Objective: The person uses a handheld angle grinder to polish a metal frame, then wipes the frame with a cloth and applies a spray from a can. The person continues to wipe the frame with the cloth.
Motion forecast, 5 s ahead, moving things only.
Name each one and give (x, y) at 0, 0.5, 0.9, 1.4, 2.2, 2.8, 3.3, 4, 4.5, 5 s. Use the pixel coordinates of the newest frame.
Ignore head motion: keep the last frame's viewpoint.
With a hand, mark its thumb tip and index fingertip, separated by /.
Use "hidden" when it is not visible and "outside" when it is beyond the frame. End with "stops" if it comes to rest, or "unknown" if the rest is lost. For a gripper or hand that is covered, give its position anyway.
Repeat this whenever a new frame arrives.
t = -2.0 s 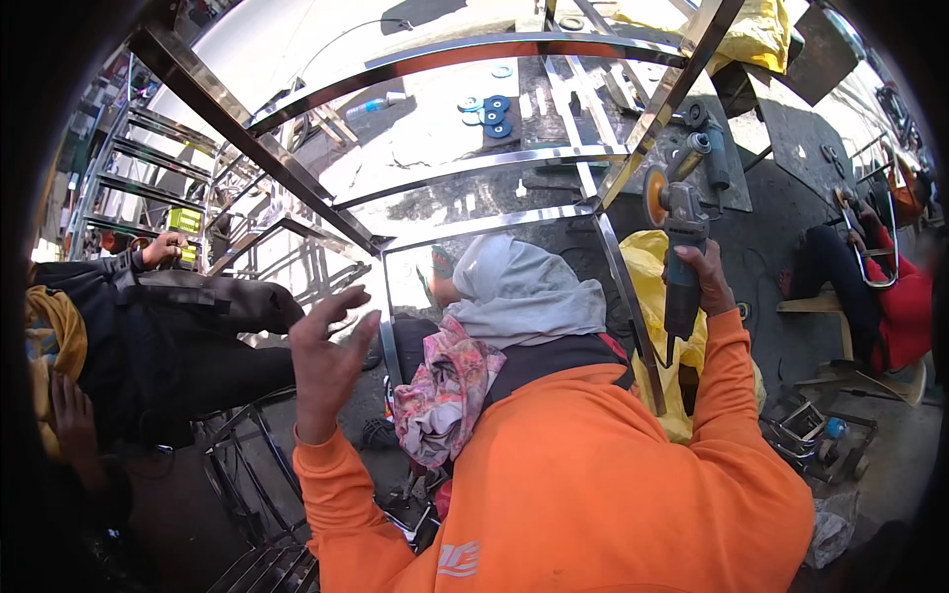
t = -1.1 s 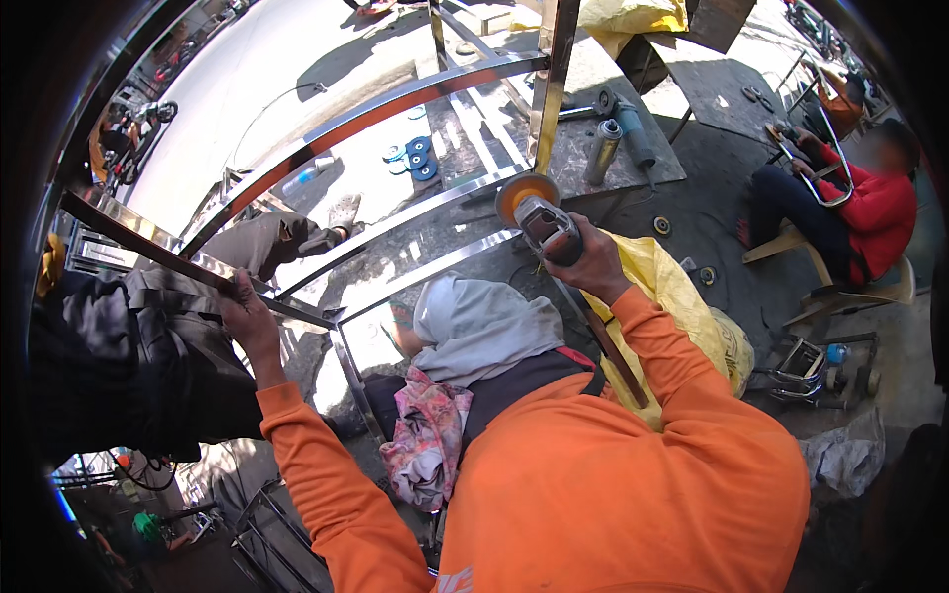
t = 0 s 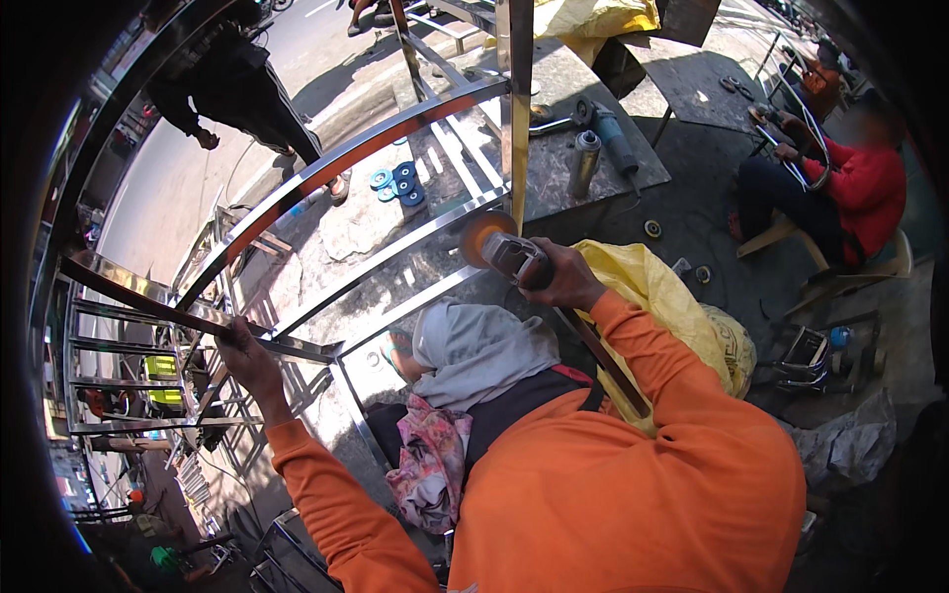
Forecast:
angle grinder with orange polishing disc: (517, 261) (504, 257) (520, 254) (516, 256) (495, 263) (501, 260) (501, 254) (511, 249) (483, 260) (484, 259)
right hand: (525, 289)/(528, 241) (514, 283)/(512, 238) (522, 276)/(523, 238) (521, 272)/(522, 236) (507, 277)/(505, 241) (511, 276)/(510, 238) (508, 273)/(511, 232) (511, 266)/(516, 226) (493, 274)/(494, 236) (497, 273)/(494, 238)

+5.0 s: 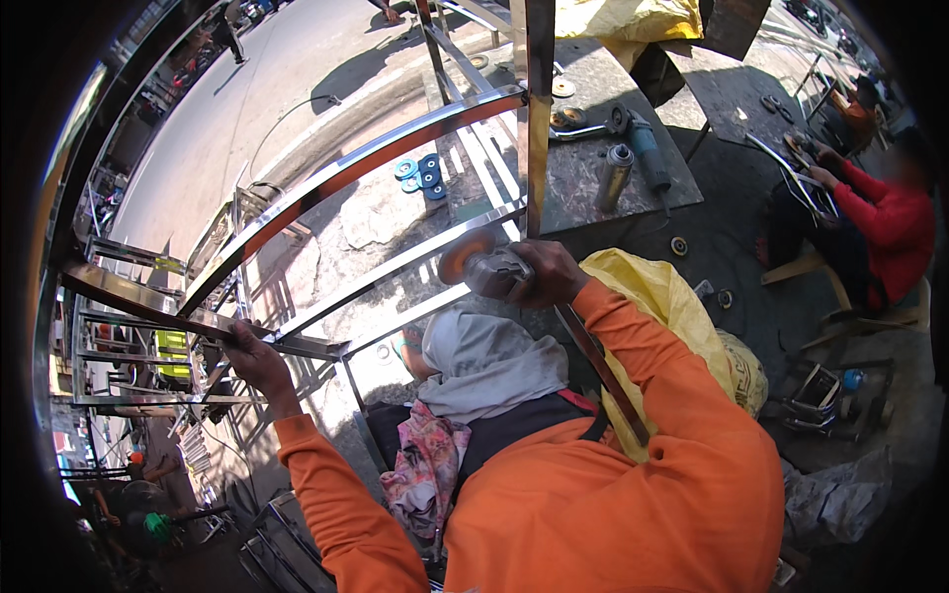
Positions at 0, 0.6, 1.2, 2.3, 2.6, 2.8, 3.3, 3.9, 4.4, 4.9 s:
angle grinder with orange polishing disc: (500, 271) (496, 276) (530, 264) (538, 264) (509, 253) (496, 289) (600, 330) (603, 275) (576, 252) (573, 192)
left hand: (235, 321)/(235, 325) (235, 322)/(235, 324) (234, 323)/(234, 328) (253, 324)/(231, 326) (264, 326)/(239, 323) (290, 344)/(258, 341) (599, 417)/(607, 366) (615, 312)/(612, 315) (605, 312)/(582, 291) (460, 415)/(446, 411)
right hand: (512, 287)/(512, 250) (512, 297)/(510, 254) (535, 280)/(541, 243) (546, 281)/(549, 241) (521, 284)/(520, 236) (527, 322)/(515, 279) (595, 293)/(584, 301) (626, 248)/(584, 267) (581, 259)/(582, 254) (569, 202)/(580, 195)

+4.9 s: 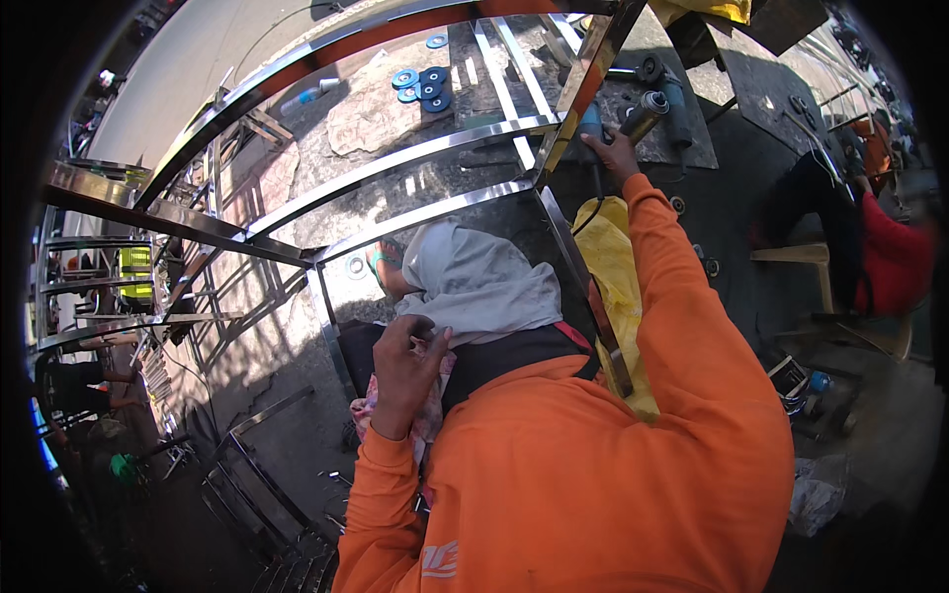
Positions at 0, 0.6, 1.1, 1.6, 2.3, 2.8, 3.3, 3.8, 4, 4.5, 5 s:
stainless steel chair frame: (348, 82) (348, 82) (372, 51) (378, 50) (329, 83) (339, 73) (324, 72) (335, 91) (356, 116) (357, 105) (324, 96)
pink patterned cloth: (397, 408) (379, 296) (500, 132) (303, 219) (294, 251) (276, 288) (288, 283) (320, 306) (360, 387) (358, 394) (375, 296)
left hand: (448, 341)/(432, 334) (316, 299)/(346, 266) (530, 157)/(537, 136) (332, 219)/(326, 216) (350, 241)/(323, 220) (332, 248)/(326, 242) (332, 255)/(304, 242) (336, 301)/(331, 303) (362, 389)/(357, 387) (332, 356)/(337, 343) (377, 268)/(370, 268)
right hand: (584, 135)/(595, 131) (595, 160)/(585, 173) (621, 4)/(595, 7) outside/(567, 7) (629, 4)/(599, 15) (644, 1)/(608, 5) outside/(602, 3) outside/(611, 3) outside outside/(611, 2) outside/(598, 3)

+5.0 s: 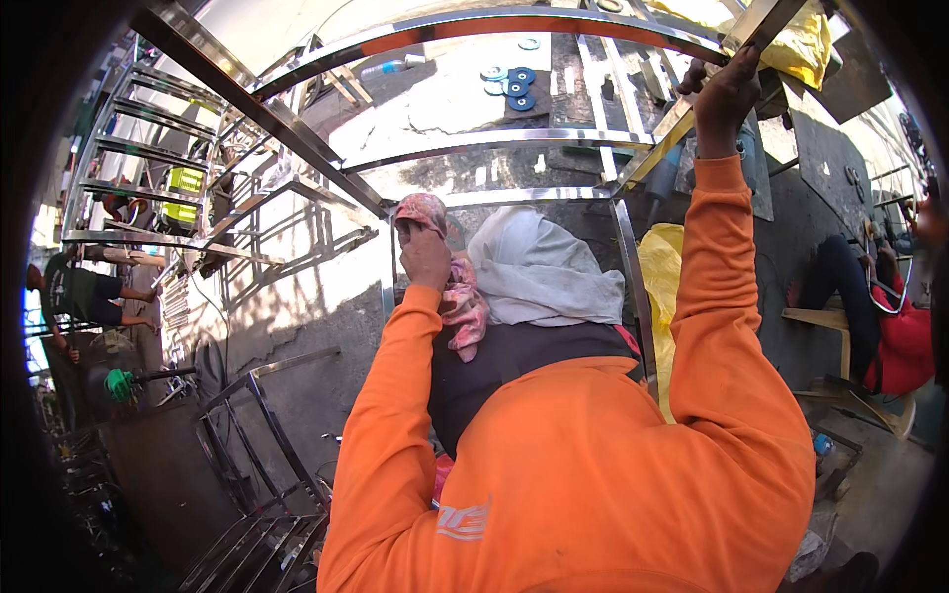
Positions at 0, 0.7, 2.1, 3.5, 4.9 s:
stainless steel chair frame: (482, 59) (475, 44) (500, 36) (487, 26) (492, 22)
pink patterned cloth: (442, 267) (521, 224) (629, 256) (786, 63) (688, 171)
left hand: (446, 243)/(438, 240) (583, 224)/(581, 218) (617, 241)/(641, 241) (583, 26)/(515, 30) outside
right hand: (755, 51)/(714, 53) (746, 49)/(705, 46) (724, 49)/(697, 52) (728, 4)/(739, 1) (730, 141)/(727, 134)

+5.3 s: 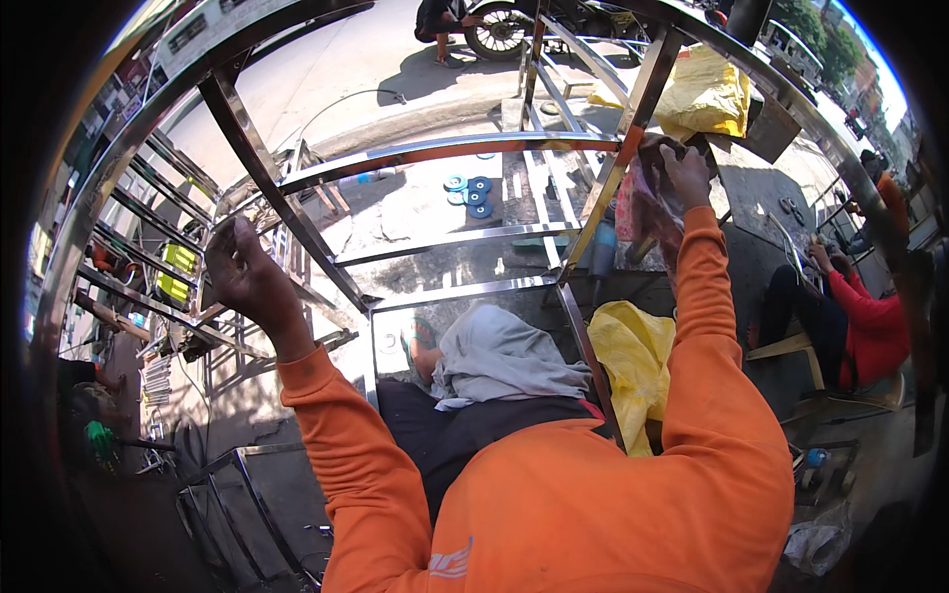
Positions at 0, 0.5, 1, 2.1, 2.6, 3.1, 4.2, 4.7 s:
stainless steel chair frame: (442, 156) (444, 153) (422, 168) hidden (288, 50) (172, 86) outside outside
pink patterned cloth: (652, 200) (636, 229) stops
left hand: (243, 229)/(239, 229) (315, 212)/(299, 220) (241, 201)/(278, 193) unknown
right hand: (667, 142)/(684, 149) (615, 111)/(611, 123) (623, 107)/(629, 124) unknown

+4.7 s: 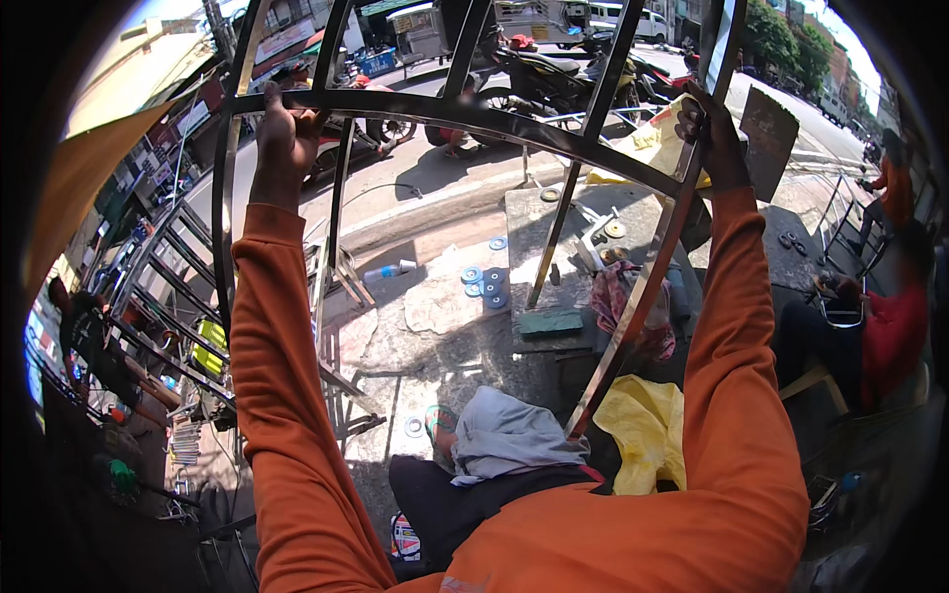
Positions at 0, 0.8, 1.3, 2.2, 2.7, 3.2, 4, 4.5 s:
stainless steel chair frame: (474, 126) (482, 152) (488, 181) (414, 161) (337, 210) (253, 313) (254, 323) (259, 341)
left hand: (267, 87)/(292, 81) outside (476, 28)/(438, 16) (103, 254)/(134, 264) unknown
right hand: (689, 86)/(688, 95) (392, 141)/(418, 134) (587, 151)/(596, 163) (635, 240)/(620, 250) (612, 239)/(595, 258) (462, 268)/(452, 287) (407, 306)/(395, 332) (368, 297)/(369, 317)

